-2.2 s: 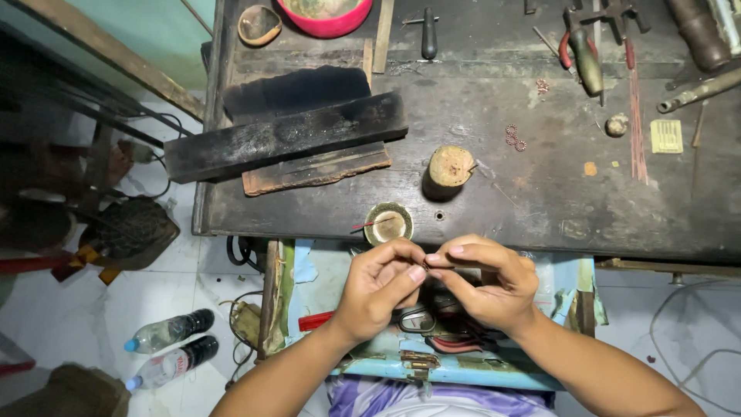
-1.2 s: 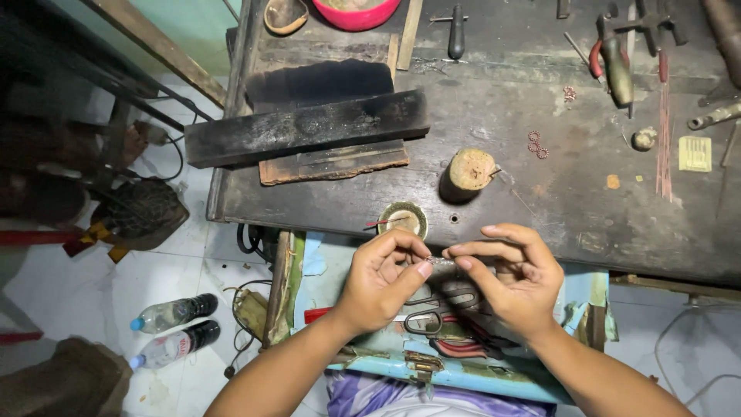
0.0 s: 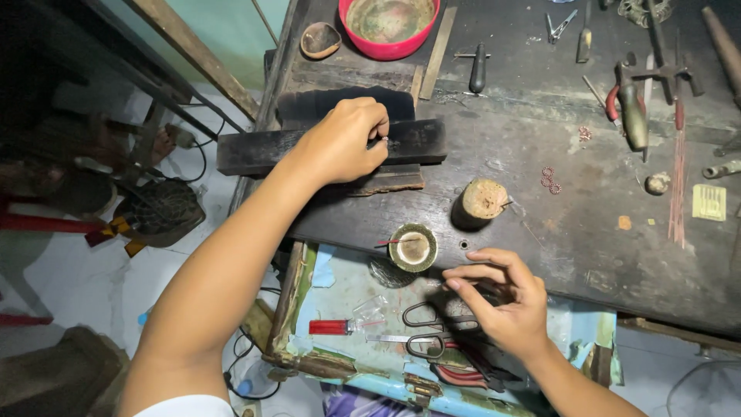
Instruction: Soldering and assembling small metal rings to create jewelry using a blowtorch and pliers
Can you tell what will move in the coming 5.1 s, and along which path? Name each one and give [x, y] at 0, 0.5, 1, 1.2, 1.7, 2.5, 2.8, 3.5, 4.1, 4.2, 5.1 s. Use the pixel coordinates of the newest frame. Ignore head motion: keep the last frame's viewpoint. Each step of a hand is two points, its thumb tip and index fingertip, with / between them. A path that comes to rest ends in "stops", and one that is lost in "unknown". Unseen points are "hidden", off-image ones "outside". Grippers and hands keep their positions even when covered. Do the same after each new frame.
metal blowtorch: hidden hidden hidden hidden hidden hidden [73, 180] [244, 318] [420, 299] [430, 284] [409, 295]
red lighter: [331, 327] [331, 327] [331, 327] [331, 327] [331, 327] [331, 327] [331, 327] [331, 327] [346, 280] [356, 276] [385, 231]
light blue wooden drawer: [440, 331] [440, 331] [440, 331] [440, 331] [440, 332] [438, 306] [443, 311] stops
left hand: [376, 140]/[375, 143] [383, 142]/[378, 144] [381, 143]/[379, 143] [374, 136]/[379, 133] [267, 127]/[275, 132] [248, 161]/[255, 166] [96, 223]/[105, 212] [294, 341]/[306, 330] [341, 291]/[340, 284] [354, 291]/[361, 280] [377, 210]/[395, 244]
right hand: [451, 282]/[471, 262] [452, 282]/[471, 261] [449, 285]/[467, 261] [438, 293]/[458, 264] [385, 411]/[376, 361] [384, 357]/[404, 333] [330, 387]/[317, 366] [311, 359]/[305, 362] [406, 340]/[391, 315] [419, 345]/[432, 299] [396, 356]/[422, 304]

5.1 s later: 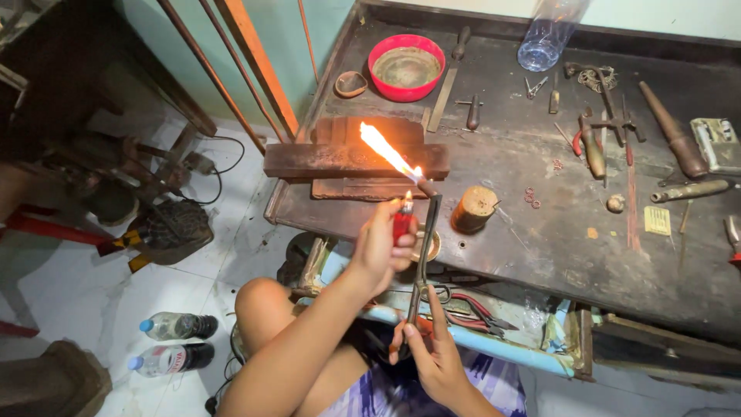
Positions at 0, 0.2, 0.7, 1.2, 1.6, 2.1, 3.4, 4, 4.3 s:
metal blowtorch: [420, 278] [416, 271] [354, 240] [367, 250] [369, 249] [359, 236] [367, 236] [369, 235] [359, 230]
red lighter: [403, 224] [392, 230] [365, 245] stops
left hand: [400, 203]/[413, 230] [383, 261]/[375, 278] [347, 270]/[342, 243] [356, 280]/[354, 256] [360, 276]/[357, 253] [352, 266]/[347, 240] [358, 265]/[356, 240] [361, 264]/[357, 239] [351, 258]/[346, 233]
right hand: [408, 331]/[432, 286] [404, 323]/[428, 277] [348, 335]/[333, 329] [317, 368]/[313, 373] [326, 359]/[322, 363] outside [496, 235]/[515, 214] [509, 236]/[522, 222] [510, 236]/[523, 223]

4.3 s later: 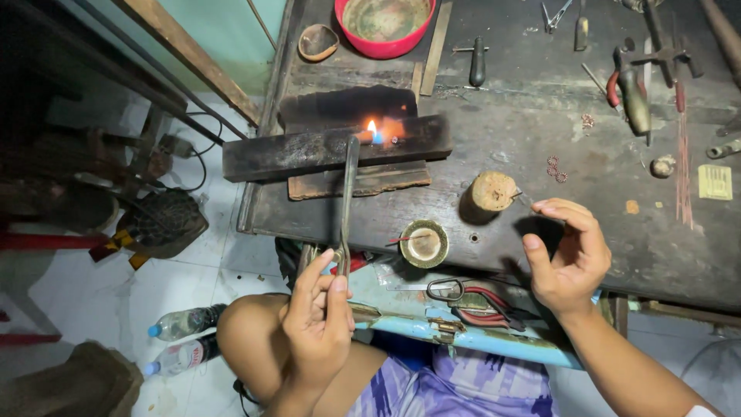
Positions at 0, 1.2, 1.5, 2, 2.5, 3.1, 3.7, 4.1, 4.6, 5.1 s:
metal blowtorch: [344, 247] [339, 251] [350, 261] [349, 238] [348, 243] [339, 246] [346, 255] [342, 242] [360, 254] [358, 247]
left hand: [339, 283]/[328, 253] [333, 289]/[325, 259] [342, 300]/[339, 271] [342, 277]/[335, 247] [340, 282]/[334, 253] [333, 283]/[325, 253] [340, 291]/[331, 263] [337, 278]/[329, 251] [353, 293]/[347, 265] [348, 285]/[343, 255]

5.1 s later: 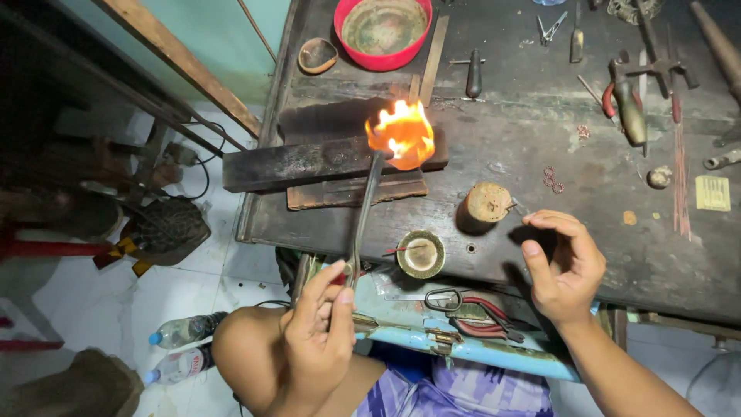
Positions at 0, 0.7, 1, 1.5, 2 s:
metal blowtorch: [354, 257] [338, 257] [349, 244] [345, 251] [343, 254]
left hand: [345, 295]/[339, 265] [330, 295]/[324, 264] [338, 281]/[335, 252] [335, 289]/[331, 262] [335, 290]/[331, 261]

